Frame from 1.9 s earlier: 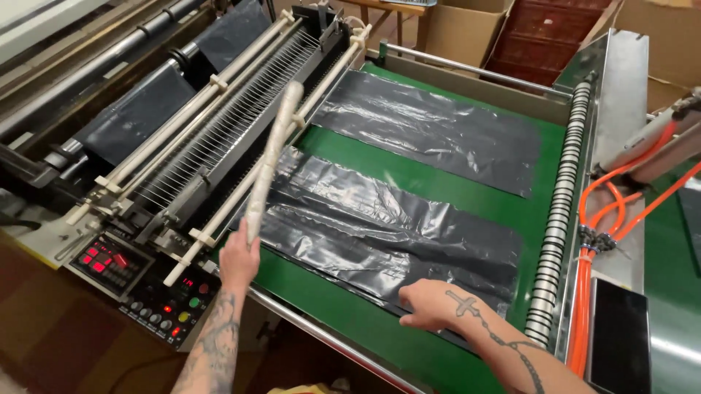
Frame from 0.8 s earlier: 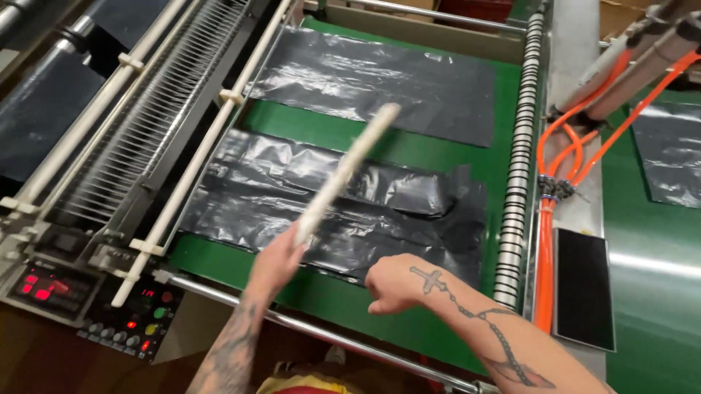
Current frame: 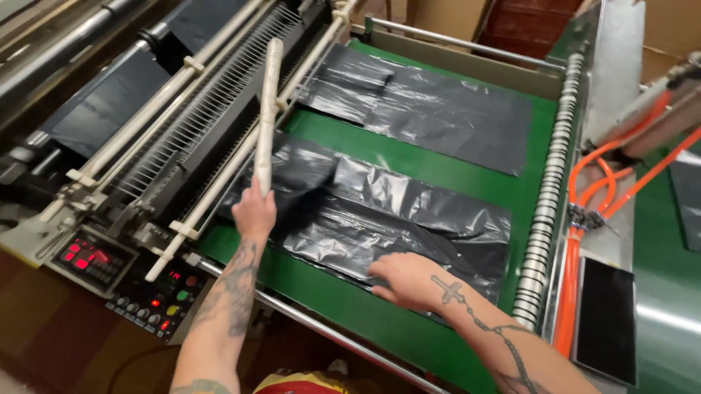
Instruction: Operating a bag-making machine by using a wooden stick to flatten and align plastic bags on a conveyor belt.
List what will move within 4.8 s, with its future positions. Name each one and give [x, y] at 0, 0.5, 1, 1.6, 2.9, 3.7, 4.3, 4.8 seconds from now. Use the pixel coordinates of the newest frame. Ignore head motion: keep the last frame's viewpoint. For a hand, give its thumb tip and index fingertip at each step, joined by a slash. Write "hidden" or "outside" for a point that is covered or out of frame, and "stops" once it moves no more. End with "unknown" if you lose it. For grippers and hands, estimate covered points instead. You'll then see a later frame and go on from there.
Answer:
long pale wooden stick: [264, 148] [458, 222] [321, 204] [250, 142] [258, 191] [445, 193] [327, 184] [247, 165]
left hand: [275, 194]/[258, 177] [462, 221]/[455, 209] [280, 268]/[277, 245] [250, 199]/[236, 179] [247, 266]/[234, 246] [441, 217]/[439, 199] [290, 253]/[288, 229] [244, 237]/[228, 217]
right hand: [373, 291]/[375, 278] [361, 302]/[369, 280] [366, 312]/[370, 290] [364, 319]/[357, 289] [368, 312]/[374, 296] [391, 338]/[404, 319] [396, 326]/[404, 316] [379, 315]/[385, 291]

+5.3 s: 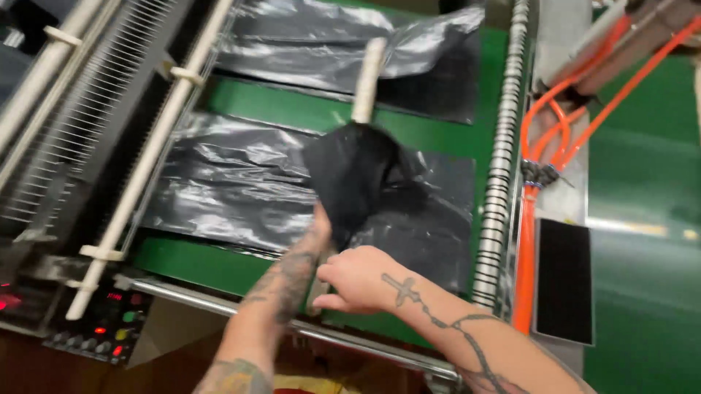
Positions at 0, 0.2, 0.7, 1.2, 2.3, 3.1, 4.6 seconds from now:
long pale wooden stick: [348, 170] [430, 176] [222, 204] [80, 165] [363, 191] [180, 149] [164, 151]
left hand: [358, 186]/[346, 165] [428, 192]/[415, 170] [254, 247]/[244, 221] [160, 227]/[137, 205] [199, 325]/[214, 270] [199, 326]/[192, 289] [203, 323]/[186, 297]
right hand: [319, 306]/[334, 282] [352, 315]/[360, 297] [320, 378]/[363, 325] [261, 302]/[270, 284] [325, 284]/[339, 277] [208, 263]/[226, 248] [180, 280]/[194, 262]

